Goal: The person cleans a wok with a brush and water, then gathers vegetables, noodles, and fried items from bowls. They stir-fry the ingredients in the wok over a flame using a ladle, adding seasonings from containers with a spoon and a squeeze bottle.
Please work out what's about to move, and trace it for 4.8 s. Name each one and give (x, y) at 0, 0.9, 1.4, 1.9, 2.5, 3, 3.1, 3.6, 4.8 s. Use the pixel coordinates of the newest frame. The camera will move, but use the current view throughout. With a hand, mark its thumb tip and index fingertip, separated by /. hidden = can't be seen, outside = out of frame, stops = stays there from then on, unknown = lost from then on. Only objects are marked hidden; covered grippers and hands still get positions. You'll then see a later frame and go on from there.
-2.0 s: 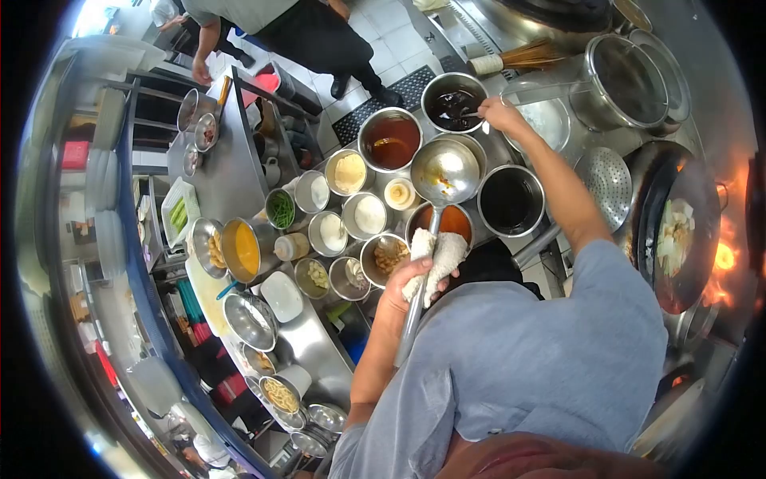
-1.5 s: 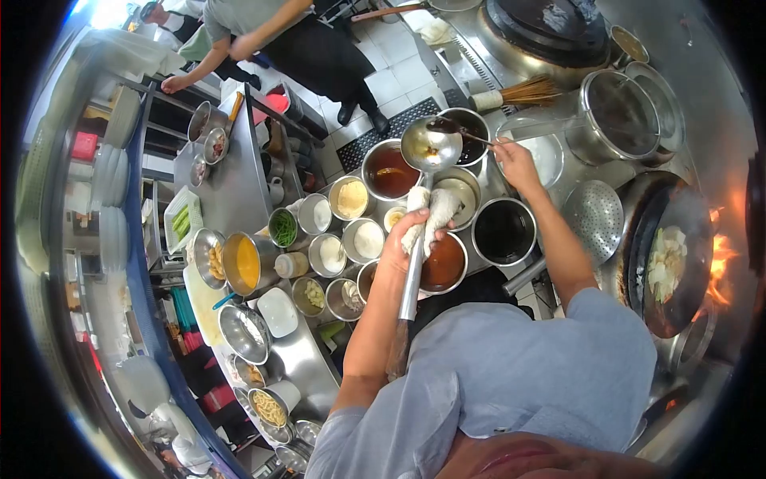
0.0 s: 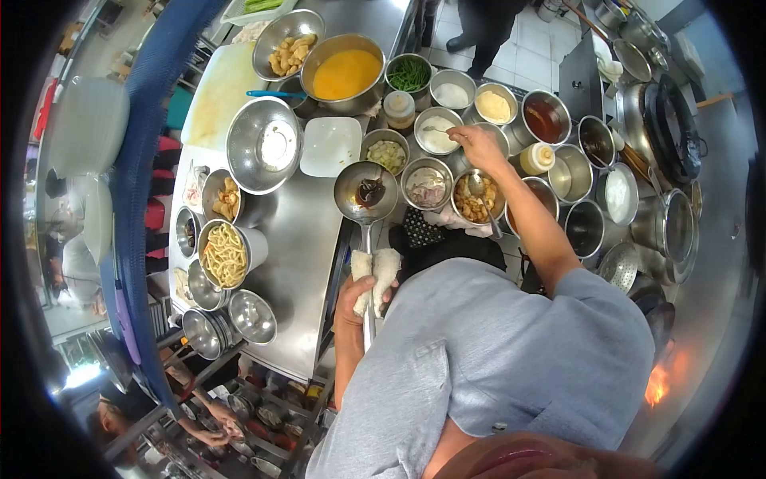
long steel ladle: (366, 228) (416, 191) (430, 203) (447, 189) (446, 188) (446, 190) (448, 189) (443, 191) (361, 242)
white folded towel: (375, 274) (416, 238) (425, 247) (437, 231) (438, 233) (439, 235) (440, 234) (438, 235) (378, 275)
small seasoning spoon: (439, 129) (498, 125) (495, 144) (514, 118) (505, 108) (507, 104) (505, 105) (504, 107) hidden
grey-capped squeeze bottle: (399, 110) (399, 110) (399, 110) (399, 110) (399, 110) (399, 110) (399, 110) (399, 110) (369, 140)
left hand: (372, 280)/(388, 265) (413, 239)/(425, 235) (422, 249)/(434, 242) (437, 232)/(445, 227) (434, 234)/(445, 232) (435, 235)/(447, 238) (436, 235)/(448, 237) (433, 234)/(445, 233) (373, 280)/(389, 270)
right hand: (456, 136)/(452, 132) (518, 121)/(509, 122) (511, 131)/(504, 132) (540, 109)/(529, 110) (524, 103)/(517, 103) (530, 99)/(523, 100) (527, 99)/(521, 100) (542, 100)/(533, 101) (375, 135)/(354, 139)

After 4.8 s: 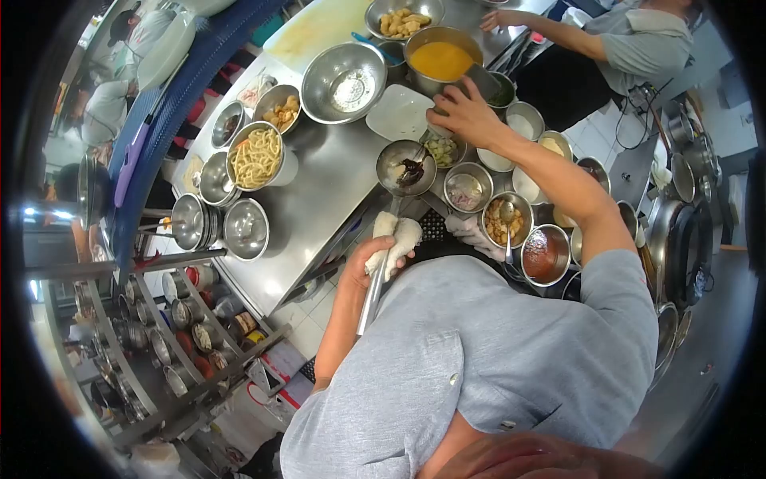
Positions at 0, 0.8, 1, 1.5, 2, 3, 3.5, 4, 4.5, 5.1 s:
long steel ladle: (396, 201) (407, 187) (406, 183) (410, 198) (424, 216) (340, 258) (352, 259) (402, 258) (416, 265) (370, 268)
white folded towel: (395, 238) (403, 222) (404, 218) (408, 243) (411, 255) (331, 289) (341, 288) (379, 290) (397, 303) (362, 294)
grey-capped squeeze bottle: (445, 120) (459, 106) (463, 105) (469, 112) stops
squeeze bottle of amber oil: (568, 214) (568, 214) (568, 214) (568, 214) (608, 210) (379, 297) (395, 302) (455, 272) (588, 197) (567, 208)
left hand: (390, 239)/(406, 240) (401, 223)/(414, 222) (402, 220)/(416, 218) (402, 245)/(419, 241) (405, 258)/(422, 251) (327, 293)/(345, 284) (335, 293)/(355, 286) (373, 289)/(397, 286) (391, 305)/(410, 301) (362, 299)/(375, 286)
right hand: (453, 118)/(435, 112) (466, 110)/(448, 100) (467, 118)/(469, 89) (569, 229)/(587, 196) (607, 227)/(647, 212) (373, 288)/(358, 290) (395, 294)/(377, 292) (445, 292)/(476, 261) (573, 202)/(601, 198) (489, 249)/(485, 267)

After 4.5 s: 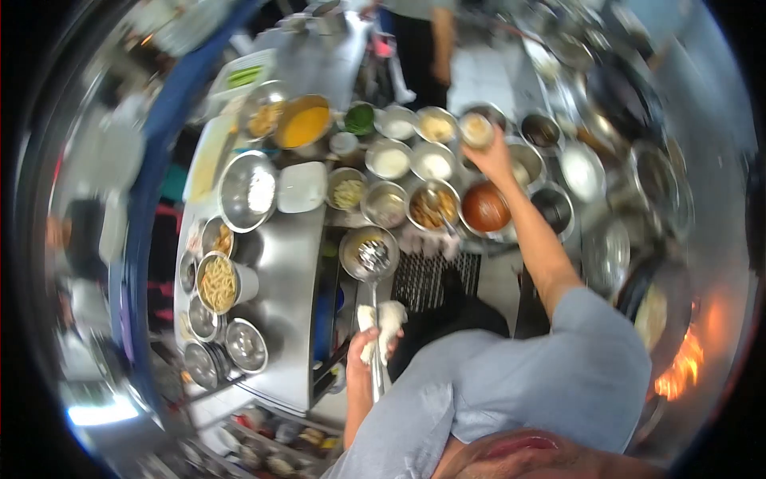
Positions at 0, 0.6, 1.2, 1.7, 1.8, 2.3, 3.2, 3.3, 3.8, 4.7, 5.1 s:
long steel ladle: (373, 287) (352, 323) (318, 333) (557, 336) (601, 357) (655, 389) (659, 357) (658, 357) (658, 370) hidden hidden
white folded towel: (381, 327) (375, 342) (335, 348) (524, 289) (565, 312) (515, 366) (632, 318) (633, 316) (629, 318) (568, 327) (568, 327)
squeeze bottle of amber oil: (478, 133) (475, 157) stops
left hand: (373, 330)/(394, 320) (369, 348)/(375, 332) (328, 356)/(341, 346) (537, 296)/(552, 301) (579, 311)/(588, 326) (538, 362)/(535, 377) (640, 325)/(639, 325) (640, 323)/(639, 324) (636, 324)/(631, 323) (369, 356)/(371, 346) (320, 390)/(322, 386)
right hand: (464, 147)/(486, 125) (424, 236)/(434, 251) (355, 369)/(359, 376) (468, 408)/(466, 395) (528, 418)/(527, 408) (624, 402)/(624, 396) (634, 372)/(644, 356) (631, 369)/(635, 355) (621, 389)/(629, 381) (387, 376)/(385, 378) (234, 290)/(245, 288)

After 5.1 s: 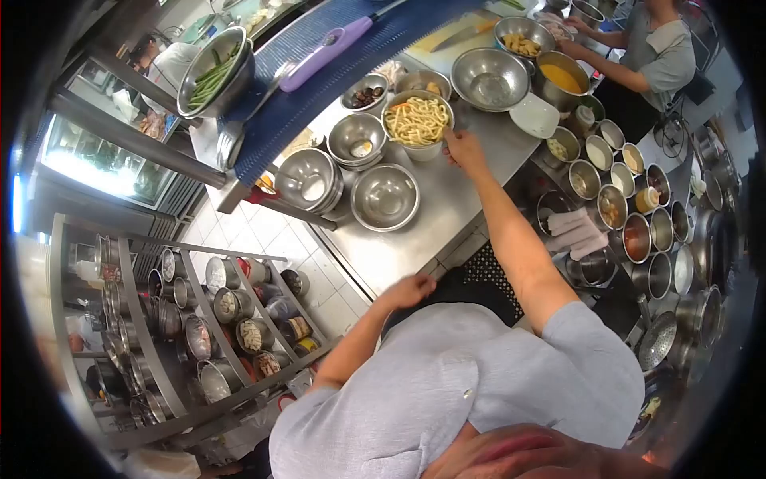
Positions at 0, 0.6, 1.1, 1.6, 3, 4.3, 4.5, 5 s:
long steel ladle: hidden hidden (636, 450) (626, 458) (620, 434) stops
steel noodle bowl: (418, 120) (461, 181) (609, 306) (661, 427) (578, 297) (314, 161) stops
steel bowl for fried pieces: (424, 86) (424, 86) hidden hidden hidden (424, 86) (425, 91) (554, 177)
left hand: (434, 286)/(432, 285) (418, 239)/(429, 229) (600, 320)/(602, 316) (666, 411)/(680, 407) (563, 314)/(566, 298) (411, 258)/(408, 257) (421, 264)/(416, 261) (461, 196)/(455, 186)
right hand: (447, 135)/(449, 143) (500, 197)/(497, 206) (632, 399)/(638, 402) (623, 453)/(622, 451) (601, 395)/(591, 398) (435, 98)/(436, 98) (436, 102)/(435, 103) (556, 227)/(558, 219)

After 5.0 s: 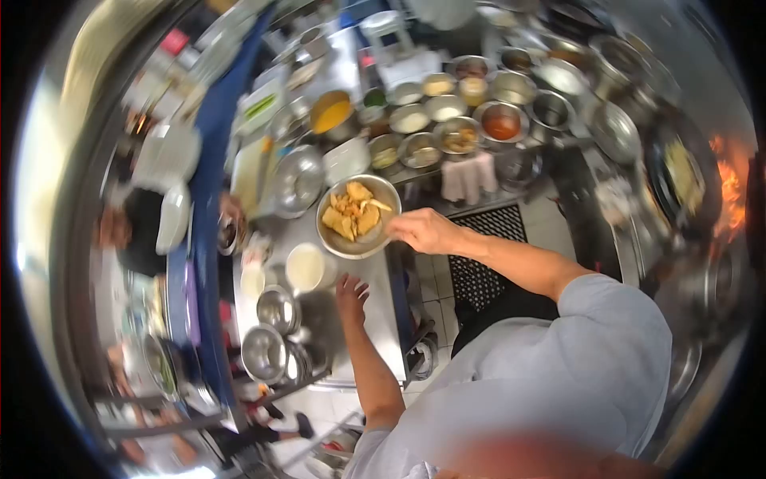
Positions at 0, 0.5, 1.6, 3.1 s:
long steel ladle: (683, 211) (683, 211) (708, 230) (694, 257)
steel bowl for fried pieces: (358, 216) (670, 175) (710, 164) (260, 352)
left hand: (354, 278)/(349, 273) (644, 168)/(650, 177) (697, 154)/(711, 141) (281, 353)/(279, 344)
right hand: (398, 236)/(394, 230) (667, 224)/(668, 214) (685, 257)/(690, 252) (472, 321)/(466, 309)

